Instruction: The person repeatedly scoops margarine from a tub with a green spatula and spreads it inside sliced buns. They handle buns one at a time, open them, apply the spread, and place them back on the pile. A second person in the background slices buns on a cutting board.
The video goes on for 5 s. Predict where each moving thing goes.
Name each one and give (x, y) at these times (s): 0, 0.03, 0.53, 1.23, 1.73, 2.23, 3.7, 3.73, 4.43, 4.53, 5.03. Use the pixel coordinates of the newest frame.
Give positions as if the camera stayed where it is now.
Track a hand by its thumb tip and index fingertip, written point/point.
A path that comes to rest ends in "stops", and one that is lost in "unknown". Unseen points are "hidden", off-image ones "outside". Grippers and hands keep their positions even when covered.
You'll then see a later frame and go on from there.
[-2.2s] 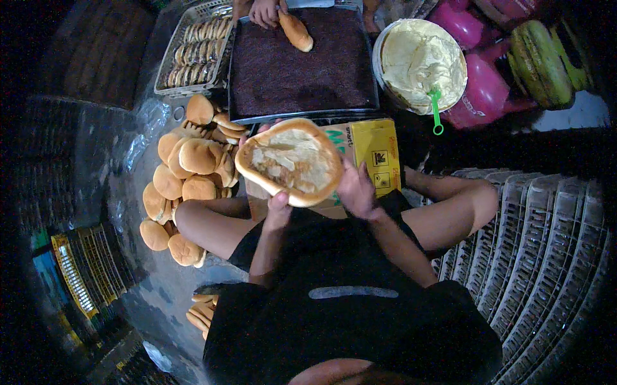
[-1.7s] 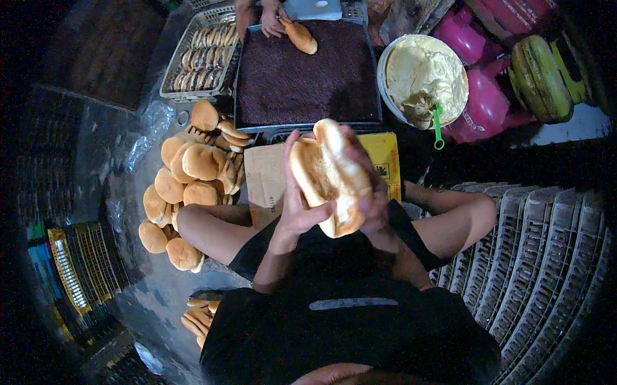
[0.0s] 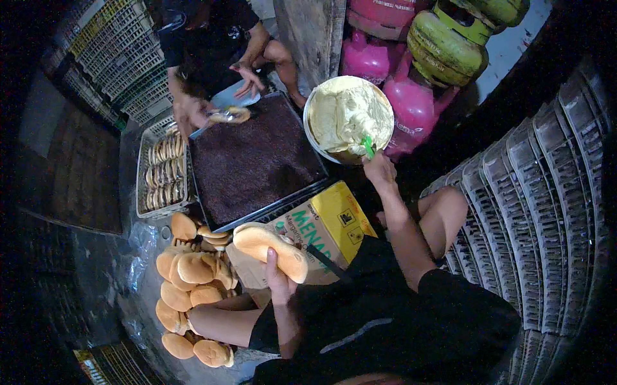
green plastic spatula: (367, 144) (367, 144) (361, 138) (351, 122) (345, 125) (238, 224) (254, 208) (255, 210) (275, 218) (274, 215) (288, 225)
round flat bun: (271, 251) (272, 251) (266, 251) (265, 257) (255, 244) (226, 218) (213, 225) (212, 224) (205, 218) (204, 212) (202, 195)
left hand: (263, 248)/(273, 233) (262, 251)/(274, 233) (238, 252)/(245, 232) (242, 266)/(241, 240) (232, 247)/(243, 225) (203, 202)/(224, 171) (179, 203)/(215, 175) (178, 204)/(213, 175) (198, 204)/(211, 180) (195, 202)/(210, 178) (187, 199)/(197, 173)
right hand: (368, 159)/(379, 151) (369, 158)/(377, 150) (365, 152)/(367, 141) (350, 136)/(351, 127) (349, 150)/(350, 135) (284, 242)/(271, 220) (334, 206)/(303, 193) (335, 207)/(305, 196) (341, 223)/(312, 212) (338, 225)/(309, 213) (348, 224)/(319, 213)

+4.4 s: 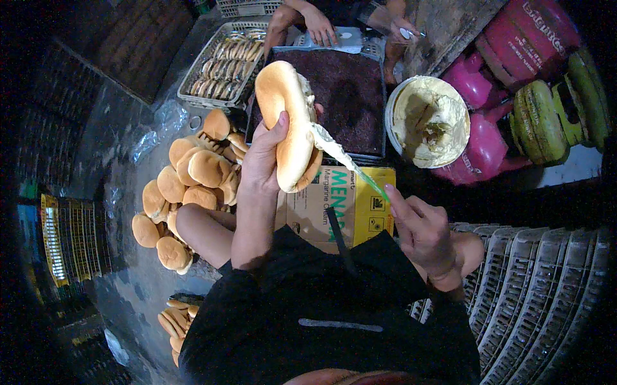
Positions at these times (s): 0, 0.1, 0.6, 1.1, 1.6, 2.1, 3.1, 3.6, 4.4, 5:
green plastic spatula: (357, 170) (356, 167) (350, 188) (367, 150) (416, 146) (424, 152) (437, 150) (433, 152) (427, 157) (426, 156)
round flat bun: (289, 127) (290, 121) (289, 101) (345, 113) (313, 88) (318, 103) (316, 17) stops
left hand: (278, 110)/(300, 96) (274, 106)/(300, 93) (259, 100)/(282, 82) (307, 123)/(321, 117) (295, 99)/(298, 87) (325, 107)/(322, 94) (209, 213)/(212, 212) (199, 213)/(206, 206) (204, 204)/(210, 199) (202, 207)/(207, 202)
right hand: (398, 212)/(386, 185) (393, 211)/(381, 184) (396, 215)/(381, 189) (391, 184)/(386, 160) (429, 181)/(428, 161) (438, 188)/(437, 170) (433, 160)/(441, 154) (435, 168)/(443, 157) (416, 185)/(422, 172) (407, 190)/(410, 177)

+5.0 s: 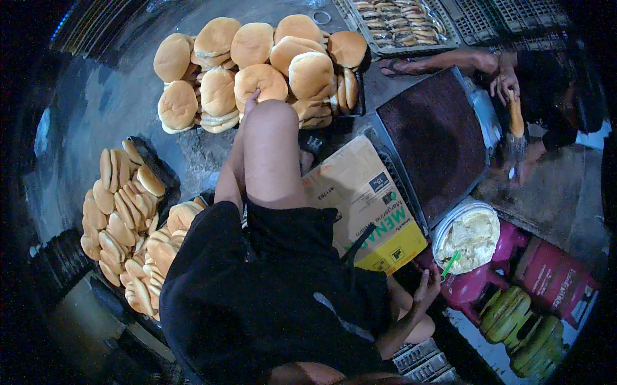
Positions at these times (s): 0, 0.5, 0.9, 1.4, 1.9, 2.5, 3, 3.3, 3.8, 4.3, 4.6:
stack of round buns: (260, 88) (238, 79) (377, 196) (359, 198) (360, 197) (369, 201) stops
stack of round buns: (311, 76) (311, 76) (311, 76) (310, 75) (305, 84) (438, 188) (394, 244) (392, 239) (394, 249) stops
stack of round buns: (292, 52) (292, 52) (292, 52) (292, 52) (292, 52) (292, 52) (292, 52) (292, 52) (298, 41) (298, 43) (313, 32)
left hand: (261, 98)/(266, 96) (232, 80)/(234, 76) (370, 180)/(371, 176) (312, 75)/(281, 48) (297, 66)/(295, 48) (428, 192)/(422, 173) (392, 238)/(402, 212) (415, 191)/(420, 166) (291, 42)/(298, 47) (301, 49)/(302, 51) (316, 41)/(315, 40)
right hand: (427, 272)/(435, 265) (423, 276)/(430, 268) (377, 217)/(404, 199) (350, 208)/(374, 188) (350, 207)/(375, 189) (433, 259)/(443, 247) (399, 263)/(405, 261) (391, 243)/(414, 241) (395, 272)/(409, 268) (391, 279)/(401, 276) (397, 283)/(407, 279)

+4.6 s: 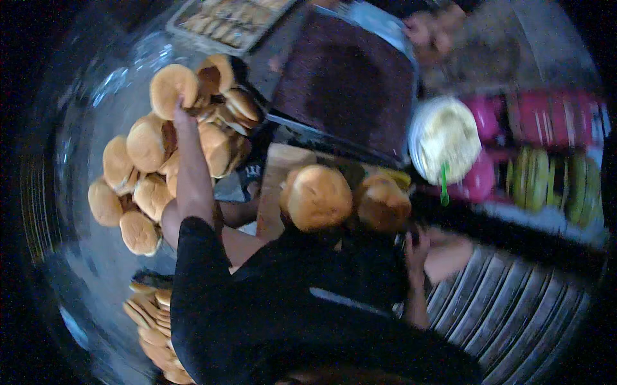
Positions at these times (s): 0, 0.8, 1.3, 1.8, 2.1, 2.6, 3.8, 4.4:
stack of round buns: (175, 91) (362, 217) hidden hidden hidden hidden (360, 200) (360, 200)
round flat bun: hidden (373, 195) (431, 245) (442, 240) (440, 230) (463, 250) (454, 235) (381, 227)
left hand: (185, 95)/(184, 93) (350, 212)/(341, 182) (397, 240)/(392, 192) (405, 241)/(415, 186) (383, 239)/(400, 188) (438, 283)/(435, 199) (431, 257)/(437, 202) (389, 235)/(387, 197)
right hand: (405, 234)/(413, 223) (381, 211)/(402, 193) (449, 270)/(466, 252) (473, 250)/(474, 207) (474, 248)/(472, 205) (488, 260)/(482, 211) (446, 279)/(469, 216) (439, 180)/(437, 179)

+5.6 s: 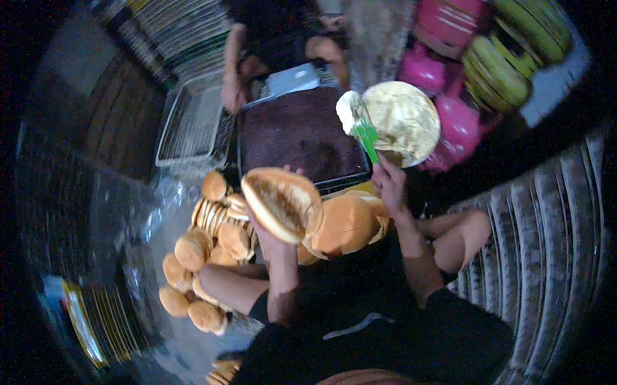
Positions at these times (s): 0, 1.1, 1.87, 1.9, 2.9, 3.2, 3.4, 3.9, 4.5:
green plastic spatula: (364, 132) (289, 228) (310, 195) (311, 197) (310, 203) (319, 190) (313, 213) (411, 151) (426, 157)
round flat bun: (281, 204) (241, 190) (265, 201) (264, 200) (253, 196) (255, 187) (249, 193) (254, 168) (291, 166)
left hand: (242, 204)/(269, 171) (189, 199)/(220, 151) (222, 181)/(262, 169) (220, 180)/(258, 166) (219, 190)/(246, 167) (217, 204)/(247, 166) (227, 202)/(247, 173) (269, 171)/(258, 158) (291, 168)/(292, 160)
right hand: (375, 166)/(373, 152) (327, 250)/(315, 232) (377, 205)/(353, 185) (380, 209)/(356, 189) (364, 228)/(348, 209) (361, 226)/(350, 204) (360, 238)/(346, 220) (428, 183)/(428, 167) (438, 186)/(438, 176)

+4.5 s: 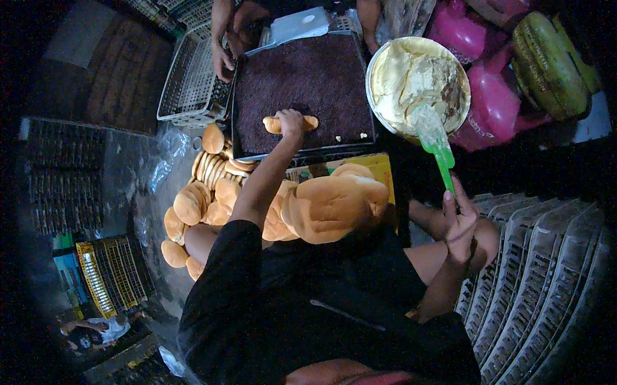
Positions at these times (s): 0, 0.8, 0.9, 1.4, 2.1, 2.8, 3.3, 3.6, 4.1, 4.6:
green plastic spatula: (441, 154) (436, 153) (431, 151) (415, 137) (408, 146) (408, 146) (419, 130) (428, 125) (402, 104) (238, 195)
round flat bun: (290, 123) (278, 71) stops
round flat bun: (329, 208) (329, 208) (329, 208) (323, 197) (279, 224) (295, 227) (286, 225) (294, 222) (272, 204) (217, 187)
left hand: (289, 125)/(291, 116) (271, 79)/(251, 67) (299, 109)/(280, 86) (347, 216)/(336, 169) (285, 262)/(261, 182) (270, 211)/(297, 193) (272, 223)/(295, 201) (265, 218)/(293, 201) (231, 197)/(252, 171) (181, 180)/(202, 148)
right hand: (448, 193)/(452, 177) (445, 190)/(450, 174) (440, 186)/(445, 171) (421, 153)/(436, 138) (293, 240)/(290, 188) (294, 228)/(297, 196) (422, 149)/(427, 139) (426, 142)/(429, 133) (401, 140)/(402, 127) (268, 227)/(266, 200)

